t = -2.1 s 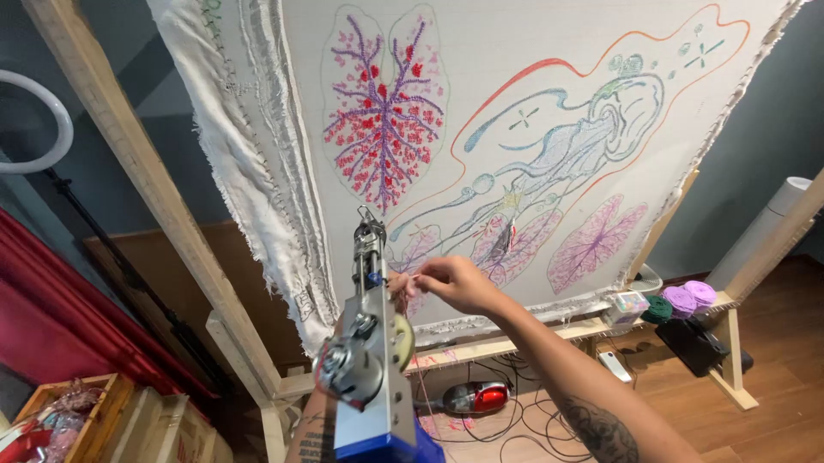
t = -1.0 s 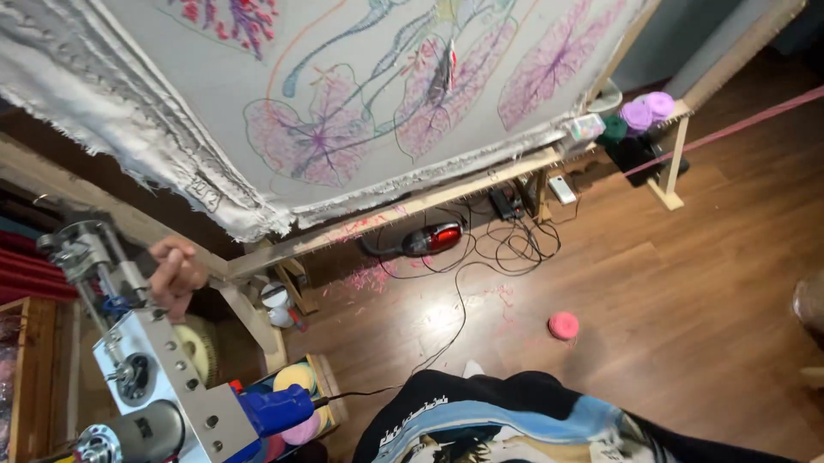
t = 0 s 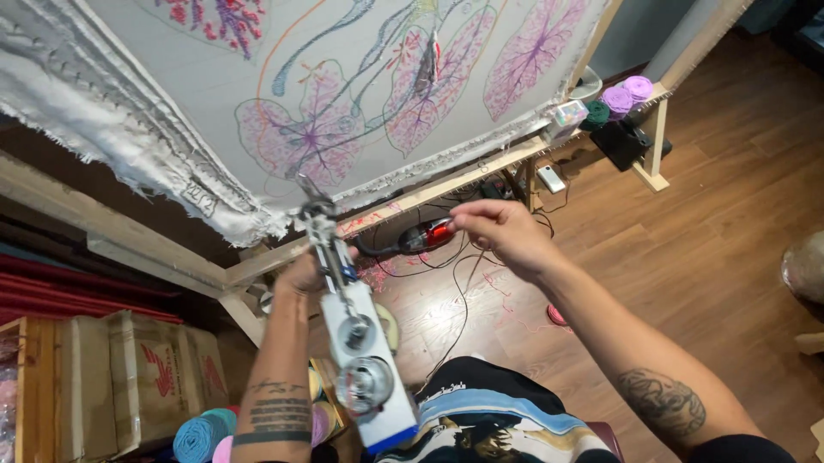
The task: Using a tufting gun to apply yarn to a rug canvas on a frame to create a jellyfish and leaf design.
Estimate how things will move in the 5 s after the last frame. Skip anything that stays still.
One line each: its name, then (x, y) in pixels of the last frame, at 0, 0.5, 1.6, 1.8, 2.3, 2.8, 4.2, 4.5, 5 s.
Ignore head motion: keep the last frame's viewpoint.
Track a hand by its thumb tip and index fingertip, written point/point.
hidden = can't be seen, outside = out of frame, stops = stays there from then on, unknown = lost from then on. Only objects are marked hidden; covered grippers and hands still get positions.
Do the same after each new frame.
silver and blue tufting gun: (350, 322) (384, 328) (410, 333) (418, 326) (454, 306) (474, 291) (517, 300) (539, 262) (572, 231)
pink yarn strand: (466, 244) (409, 243) (406, 247) (422, 239) (489, 206) (570, 190) (602, 200) (613, 163) (607, 128)
left hand: (349, 233)/(340, 232) (370, 277)/(363, 283) (381, 267)/(368, 280) (393, 260)/(382, 273) (443, 238)/(437, 245) (489, 230)/(484, 235) (527, 224)/(528, 225) (553, 158)/(561, 174) (566, 110)/(580, 141)
right hand: (456, 223)/(451, 212) (411, 245)/(406, 232) (408, 247)/(411, 237) (425, 239)/(428, 230) (489, 203)/(497, 193) (560, 201)/(575, 179) (611, 164)/(623, 153) (618, 124)/(633, 110) (606, 92)/(608, 81)

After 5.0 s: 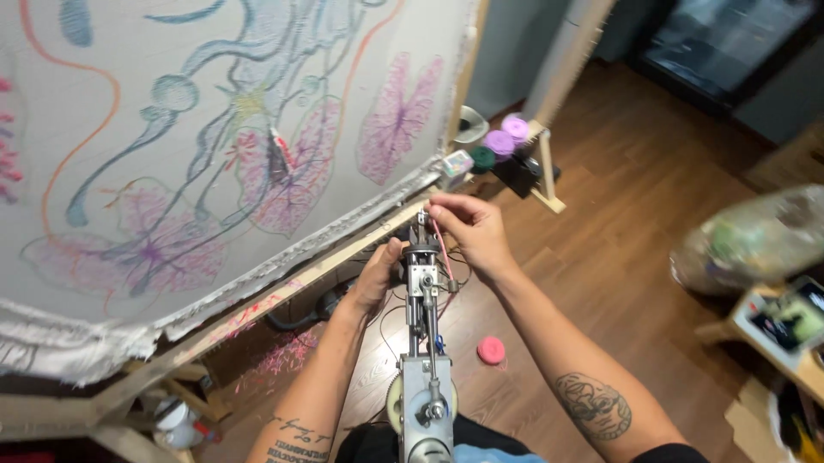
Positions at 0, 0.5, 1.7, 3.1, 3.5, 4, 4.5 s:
silver and blue tufting gun: (426, 379) (397, 364) (243, 382) (216, 398) (224, 398) (227, 399) (232, 397)
pink yarn strand: (442, 248) (399, 286) (226, 284) (169, 271) (185, 278) (188, 279) (130, 282)
wire threader with yarn scraps: (279, 157) (279, 157) (215, 244) (185, 260) stops
left hand: (395, 234)/(424, 257) (310, 229)/(377, 233) (155, 263)/(204, 273) (114, 283)/(175, 254) (119, 286)/(175, 253) (119, 287)/(177, 254) (124, 284)/(183, 256)
right hand: (432, 210)/(432, 194) (355, 233)/(352, 219) (149, 236)/(128, 234) (164, 264)/(144, 256) (175, 272)/(127, 275) (177, 286)/(148, 281) (153, 289)/(133, 276)

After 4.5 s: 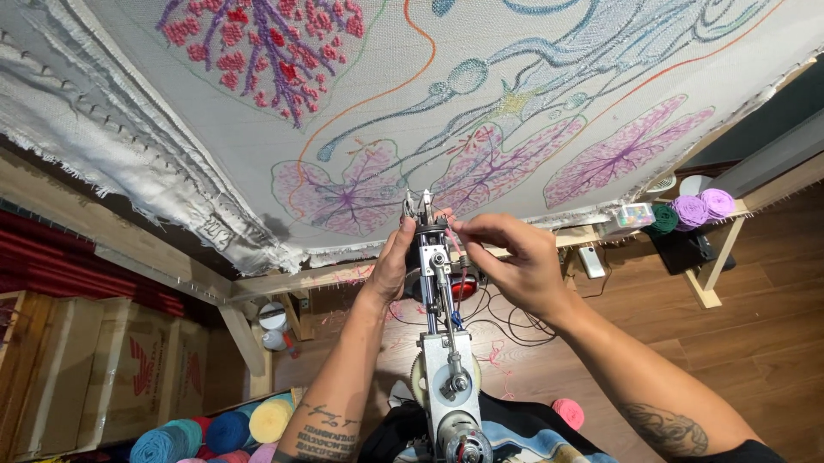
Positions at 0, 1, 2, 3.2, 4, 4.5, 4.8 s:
pink yarn strand: (452, 229) (442, 232) (470, 282) (463, 231) (466, 209) (459, 227) (459, 224)
wire threader with yarn scraps: (409, 206) (391, 217) (406, 217) hidden (568, 265) (548, 273) (533, 290)
left hand: (409, 218)/(445, 211) (407, 219)/(437, 231) (416, 216)/(440, 234) (424, 211)/(445, 241) (425, 219)/(457, 206) (424, 214)/(461, 214) (425, 210)/(465, 223)
right hand: (462, 243)/(461, 227) (449, 217)/(430, 206) (455, 219)/(441, 213) (456, 200)/(442, 196) (520, 213)/(516, 207) (486, 235)/(485, 235) (494, 240)/(498, 244)

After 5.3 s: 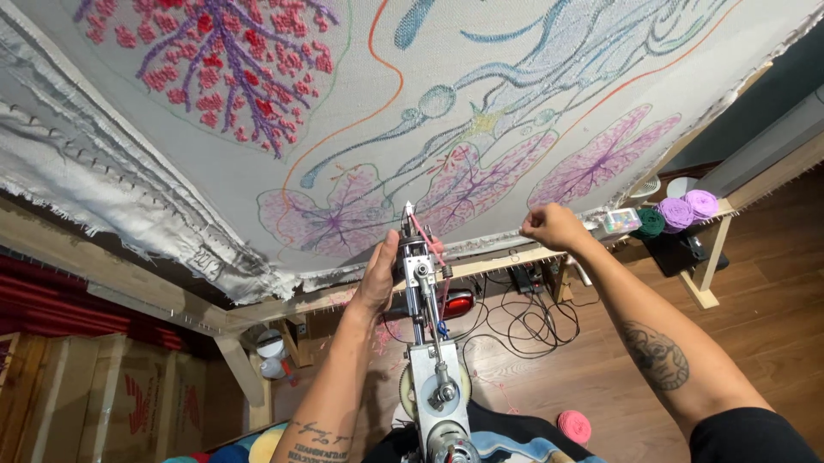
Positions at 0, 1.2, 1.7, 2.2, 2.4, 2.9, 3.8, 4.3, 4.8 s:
silver and blue tufting gun: (436, 364) (443, 318) (434, 310) (435, 329) (436, 333) (440, 354) (441, 363) stops
pink yarn strand: (426, 238) (451, 208) (437, 203) (434, 216) (429, 213) (464, 272) (456, 278) (434, 248) (433, 247)
wire threader with yarn scraps: (547, 274) (488, 116) (494, 125) stops
left hand: (393, 227)/(431, 239) (420, 196)/(459, 206) (407, 191)/(450, 199) (398, 205)/(396, 179) (398, 208)/(396, 180) (398, 228)/(409, 209) (390, 239)/(402, 217) (396, 239)/(408, 217) (397, 238)/(414, 220)
right hand: (520, 233)/(523, 233) (579, 51)/(576, 52) (578, 26)/(572, 35) (456, 254)/(428, 237) (454, 273)/(447, 266) (501, 297)/(502, 297) (491, 331)/(499, 328) (456, 282)/(449, 279) (463, 302)/(465, 305)

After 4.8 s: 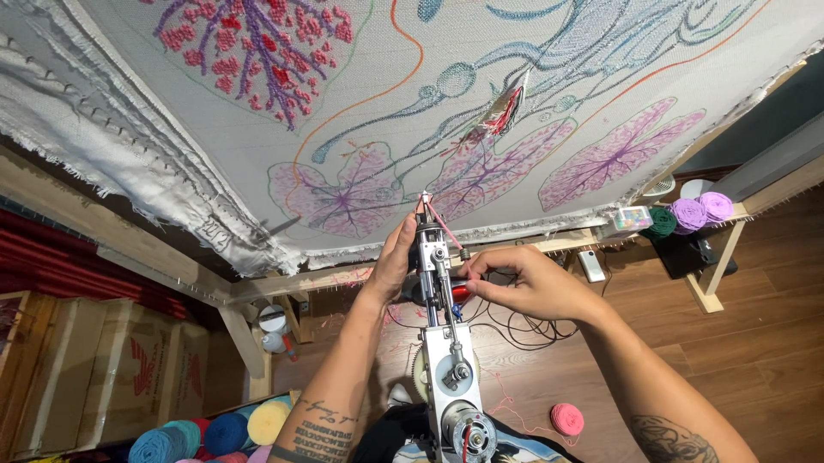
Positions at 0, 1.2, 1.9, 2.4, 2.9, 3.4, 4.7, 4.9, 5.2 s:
silver and blue tufting gun: (448, 347) (410, 297) (420, 255) (438, 267) (526, 234) (528, 256) (418, 259) (429, 249) (453, 252)
pink yarn strand: (447, 231) (377, 223) (345, 223) (358, 216) (406, 171) (397, 206) (318, 214) (317, 207) (330, 208)
left hand: (410, 221)/(427, 203) (334, 198)/(374, 202) (315, 242)/(352, 264) (323, 230)/(361, 249) (448, 254)/(419, 232) (439, 255)/(434, 247) (361, 253)/(351, 232) (361, 245)/(353, 234) (377, 250)/(384, 249)
right hand: (474, 288)/(476, 291) (503, 365)/(475, 328) (459, 288)/(470, 285) (483, 320)/(493, 282) (560, 299)/(567, 308) (570, 323)/(583, 339) (455, 308)/(459, 285) (464, 301)/(467, 273) (505, 311)/(506, 273)

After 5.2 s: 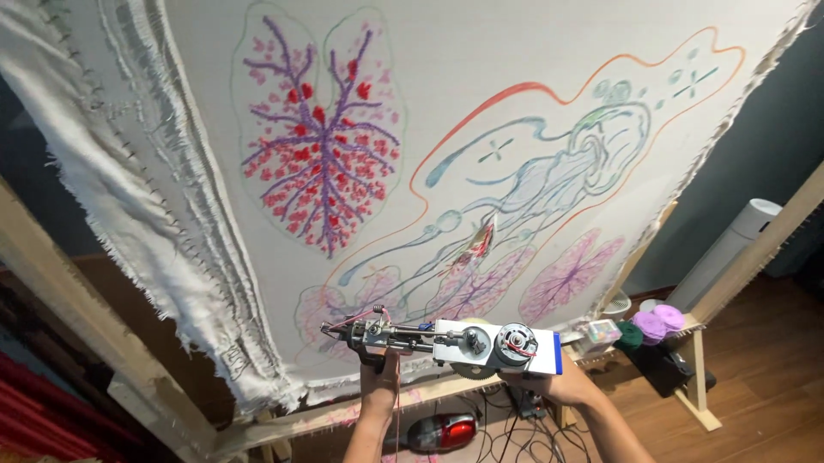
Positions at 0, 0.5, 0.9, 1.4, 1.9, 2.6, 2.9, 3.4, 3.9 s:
silver and blue tufting gun: (458, 343) (474, 338) (465, 330) (473, 333) (483, 339) (456, 338) (427, 336) (431, 337) (445, 330)
pink yarn strand: (360, 315) (371, 302) (363, 290) (376, 292) (388, 302) (352, 315) (327, 312) (350, 295) (366, 292)
left hand: (394, 353)/(400, 352) (403, 340)/(421, 352) (396, 336)/(409, 344) (407, 339)/(421, 349) (415, 349)/(427, 355) (391, 354)/(409, 368) (366, 352)/(383, 365) (371, 337)/(385, 355) (388, 330)/(400, 348)
right hand: (507, 381)/(503, 351) (525, 388)/(520, 349) (512, 383)/(510, 377) (516, 385)/(517, 382) (532, 388)/(534, 387) (502, 379)/(512, 382) (479, 382)/(474, 369) (468, 389)/(471, 383) (479, 379)/(480, 364)

